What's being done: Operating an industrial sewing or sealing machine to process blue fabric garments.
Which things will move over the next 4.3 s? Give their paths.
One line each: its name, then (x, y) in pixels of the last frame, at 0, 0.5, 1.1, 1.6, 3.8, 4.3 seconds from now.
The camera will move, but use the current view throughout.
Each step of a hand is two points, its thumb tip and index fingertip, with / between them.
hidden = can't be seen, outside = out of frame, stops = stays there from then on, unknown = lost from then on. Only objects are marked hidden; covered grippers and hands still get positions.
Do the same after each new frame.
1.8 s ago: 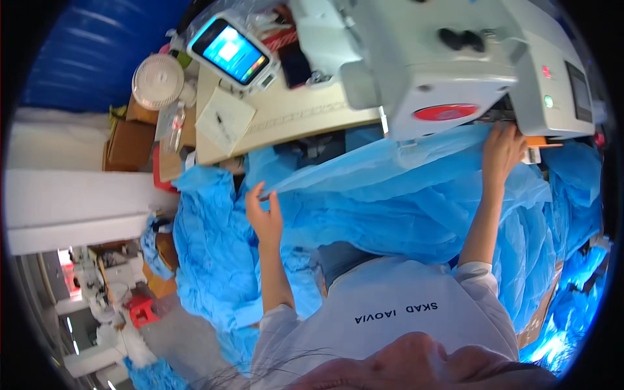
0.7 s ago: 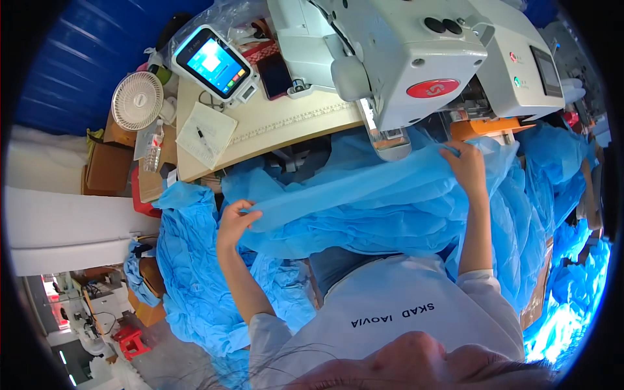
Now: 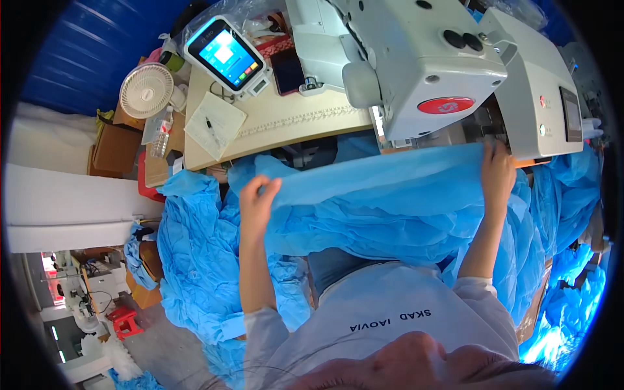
blue disposable gown: (380, 200) (389, 192) (406, 187) (428, 218) (510, 236) (510, 236)
blue disposable gown: hidden (265, 265) (267, 268) (293, 207) (351, 198) (355, 205)
left hand: (277, 182)/(270, 191) (283, 209)/(283, 209) (282, 215)/(273, 216) (276, 195)/(286, 197) (291, 186)/(286, 181) (265, 249)/(264, 248)
right hand: (483, 140)/(487, 140) (498, 141)/(503, 136) (459, 225)/(464, 208) (494, 238)/(497, 216) (419, 146)/(420, 138) (420, 155)/(427, 145)

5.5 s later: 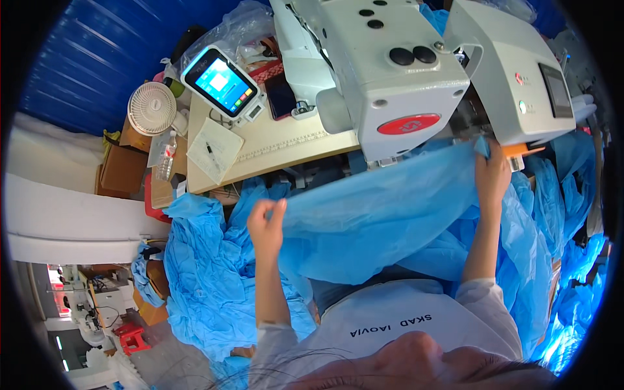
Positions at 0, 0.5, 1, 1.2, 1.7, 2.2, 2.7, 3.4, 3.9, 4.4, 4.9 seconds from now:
blue disposable gown: (375, 219) (369, 213) (356, 219) (344, 217) (372, 240) (378, 217) (366, 213) (356, 216) (366, 230) (377, 214) (384, 216)
left hand: (278, 202)/(273, 209) (273, 223)/(271, 220) (256, 256)/(253, 257) (225, 242)/(220, 242) (278, 218)/(276, 218) (270, 215)/(261, 217) (270, 226)/(264, 224) (222, 239)/(222, 238) (246, 227)/(247, 223) (277, 199)/(274, 206) (246, 228)/(241, 226)
right hand: (478, 149)/(483, 139) (472, 142)/(483, 130) (410, 169)/(426, 158) (399, 174)/(421, 156) (469, 224)/(468, 217) (480, 146)/(486, 143) (473, 137)/(482, 130) (402, 172)/(419, 159) (453, 183)/(456, 183) (480, 140)/(487, 141) (508, 151)/(507, 139)

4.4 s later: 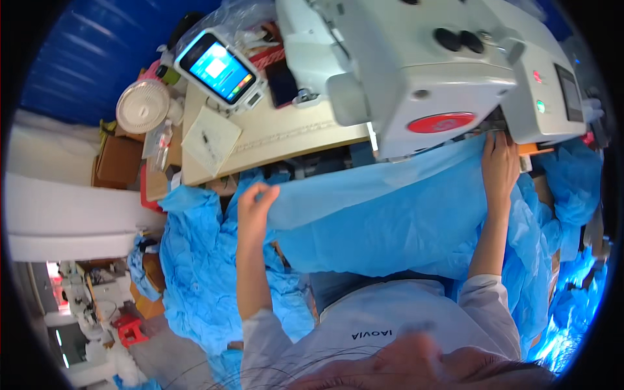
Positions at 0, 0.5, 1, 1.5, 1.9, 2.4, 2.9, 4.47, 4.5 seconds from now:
blue disposable gown: (385, 214) (385, 211) (380, 217) (491, 248) (529, 259) stops
blue disposable gown: hidden (269, 278) (263, 251) (333, 243) (337, 261) (352, 225) (363, 234) (350, 223) (346, 222)
left hand: (276, 194)/(273, 201) (244, 222)/(238, 219) (258, 276)/(243, 263) (285, 233)/(300, 226) (307, 239)/(321, 228) (323, 235)/(316, 217) (269, 240)/(270, 236) (227, 252)/(230, 251) (225, 247)/(230, 246)
right hand: (492, 139)/(498, 140) (517, 152)/(517, 139) (436, 223)/(435, 205) (545, 341)/(552, 336) (345, 242)/(338, 223) (426, 186)/(420, 191) (449, 167)/(449, 172) (405, 167)/(434, 157) (398, 166)/(428, 152)

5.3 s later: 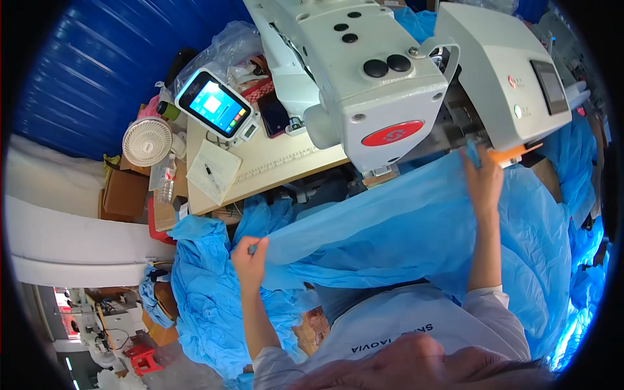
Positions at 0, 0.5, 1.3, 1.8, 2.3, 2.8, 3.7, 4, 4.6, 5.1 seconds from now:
blue disposable gown: (375, 229) (374, 223) (350, 233) (365, 230) (377, 219) (378, 225) (369, 237) (361, 225) (377, 221) (386, 214)
blue disposable gown: (200, 239) (200, 239) (200, 239) (200, 239) (200, 239) (200, 239) (200, 239) (200, 239) (200, 239) (214, 243)
left hand: (264, 237)/(261, 242) (269, 254)/(264, 254) (222, 263)/(220, 258) (259, 225)/(257, 227) (282, 212)/(277, 219) (252, 271)/(253, 272) (255, 231)/(255, 231) (265, 224)/(259, 229) (289, 221)/(285, 221) (244, 289)/(239, 291)
right hand: (463, 152)/(472, 153) (468, 134)/(482, 119) (391, 175)/(408, 159) (459, 167)/(463, 168) (469, 133)/(476, 136) (462, 146)/(470, 137) (462, 181)/(456, 180) (443, 157)/(450, 155) (487, 124)/(487, 114) (477, 192)/(479, 174)

